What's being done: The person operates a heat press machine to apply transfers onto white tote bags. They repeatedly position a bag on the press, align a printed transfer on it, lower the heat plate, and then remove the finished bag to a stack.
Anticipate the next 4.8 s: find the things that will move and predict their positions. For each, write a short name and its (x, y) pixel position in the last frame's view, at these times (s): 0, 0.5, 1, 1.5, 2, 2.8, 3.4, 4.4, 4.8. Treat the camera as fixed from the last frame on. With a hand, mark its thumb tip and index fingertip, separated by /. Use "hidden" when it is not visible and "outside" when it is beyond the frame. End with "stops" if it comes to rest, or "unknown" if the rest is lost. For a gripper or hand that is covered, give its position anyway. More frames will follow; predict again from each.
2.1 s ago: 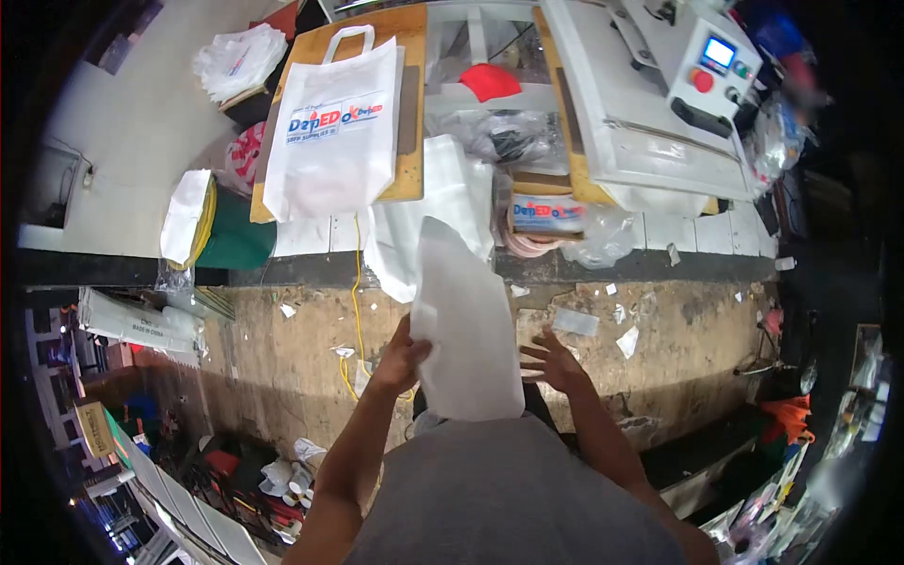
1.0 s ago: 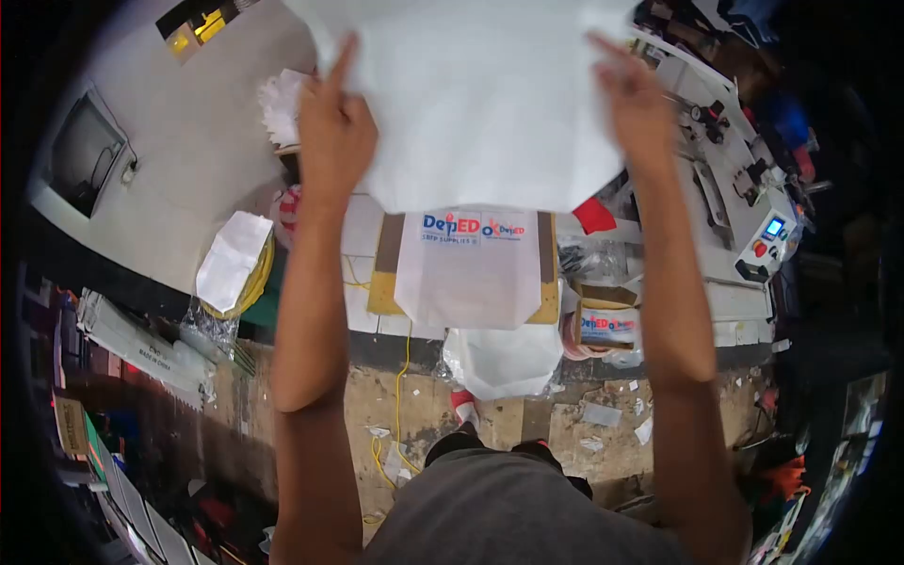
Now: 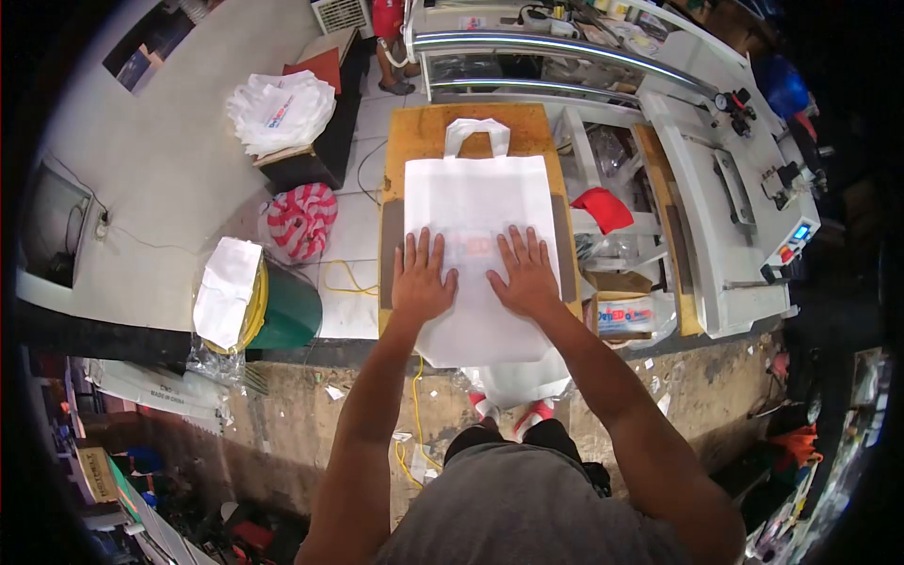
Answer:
DepEd logo transfer sheet: (624, 316) (624, 316) (621, 317) (623, 317) (630, 311) (633, 315) (588, 366) (483, 245) (483, 246)
left hand: (451, 265)/(440, 230) (376, 346)/(361, 327) (477, 486)/(469, 485) (501, 475)/(492, 474) (490, 475)/(483, 476) (478, 464)/(472, 465) (538, 375)/(535, 368) (427, 274)/(424, 259) (426, 276)/(426, 263)
right hand: (493, 269)/(506, 232) (607, 320)/(611, 311) (649, 314)/(650, 312) (654, 310)/(654, 307) (657, 310)/(657, 306) (661, 320)/(666, 315) (638, 348)/(638, 342) (535, 276)/(538, 256) (535, 276)/(539, 256)

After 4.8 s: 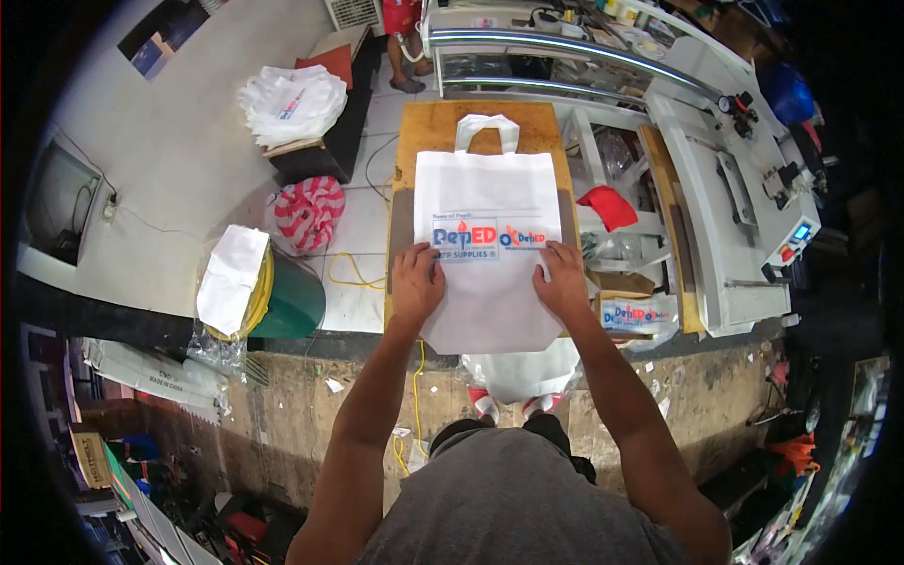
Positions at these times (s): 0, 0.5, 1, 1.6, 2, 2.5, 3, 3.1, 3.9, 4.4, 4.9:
white tote bag: (520, 370) (520, 370) (520, 370) (520, 370) (520, 370) (520, 370) (539, 346) (528, 352) (646, 456) (847, 307) (722, 264)
sliding heat press head with control panel: (727, 209) (727, 209) (745, 214) (679, 212) (576, 216) (525, 240) stops
left hand: (435, 262)/(435, 249) (345, 324)/(334, 315) (386, 430)/(381, 434) (412, 420)/(410, 423) (425, 430)/(423, 436) (470, 493)/(469, 495) (540, 539)/(532, 540) (547, 552)/(543, 554) (611, 510)/(615, 488) (850, 356)/(870, 330) (710, 279)/(709, 259)
right hand: (541, 266)/(545, 247) (690, 279)/(700, 267) (755, 270)/(773, 260) (715, 268)/(718, 268) (631, 295)/(634, 272) (658, 307)/(656, 290) (564, 332)/(582, 317) (554, 342)/(572, 329) (693, 429)/(681, 413) (869, 306)/(882, 289) (759, 293)/(758, 277)

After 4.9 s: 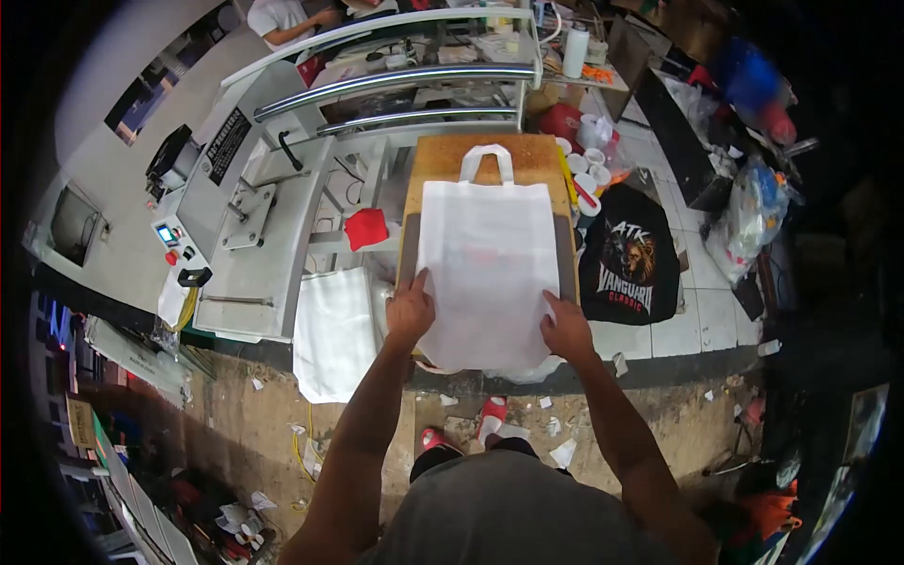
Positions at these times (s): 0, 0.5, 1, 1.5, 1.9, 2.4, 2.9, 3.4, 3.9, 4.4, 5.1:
DepEd logo transfer sheet: (436, 341) (436, 341) (436, 341) (424, 339) (410, 368) (497, 258) (494, 262) (492, 262) (488, 258) stops
sliding heat press head with control panel: (237, 237) (237, 237) (237, 237) (237, 237) (237, 237) (237, 237) (237, 237) (237, 237) (237, 237) (237, 237) (220, 247)
left hand: (423, 292)/(424, 269) (404, 290)/(400, 269) (360, 476)/(360, 473) (348, 481)/(345, 473) (375, 375)/(373, 345) (412, 292)/(401, 275) (450, 285)/(446, 263) (450, 292)/(447, 269) (450, 290)/(442, 267) (411, 290)/(402, 269) (197, 277)/(189, 271)
right hand: (548, 313)/(547, 289) (578, 319)/(585, 311) (486, 355)/(488, 346) (477, 360)/(477, 353) (474, 348)/(476, 342) (542, 251)/(555, 242) (523, 285)/(534, 266) (520, 289)/(524, 271) (523, 289)/(529, 270) (547, 284)/(557, 267) (586, 462)/(587, 468)

